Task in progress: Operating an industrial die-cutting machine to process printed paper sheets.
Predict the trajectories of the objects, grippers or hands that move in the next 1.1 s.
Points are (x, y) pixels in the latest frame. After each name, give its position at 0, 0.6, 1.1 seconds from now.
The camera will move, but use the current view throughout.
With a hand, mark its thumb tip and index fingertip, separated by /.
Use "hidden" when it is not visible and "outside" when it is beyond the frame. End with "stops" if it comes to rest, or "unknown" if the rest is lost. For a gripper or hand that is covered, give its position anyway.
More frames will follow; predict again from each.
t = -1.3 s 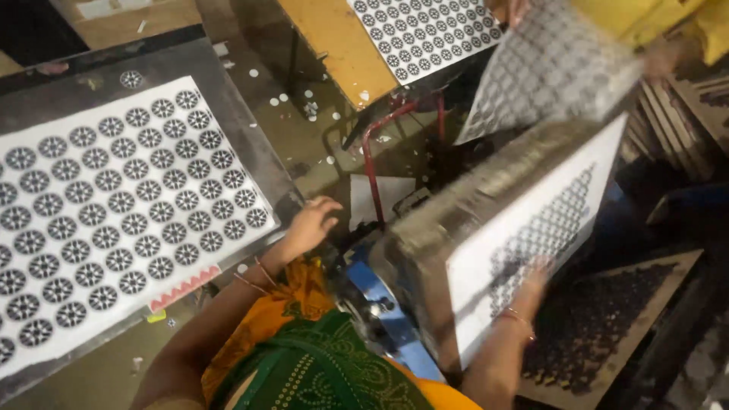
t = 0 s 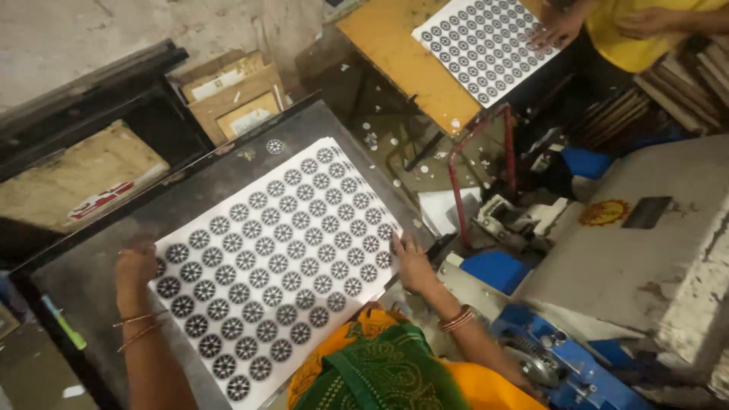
white sheet printed with black wheels: (273, 268) (275, 250) (683, 234)
left hand: (148, 245)/(139, 247) (263, 219)/(252, 212) (451, 230)/(450, 217)
right hand: (402, 270)/(395, 231) (448, 264)/(448, 249) (728, 245)/(710, 251)

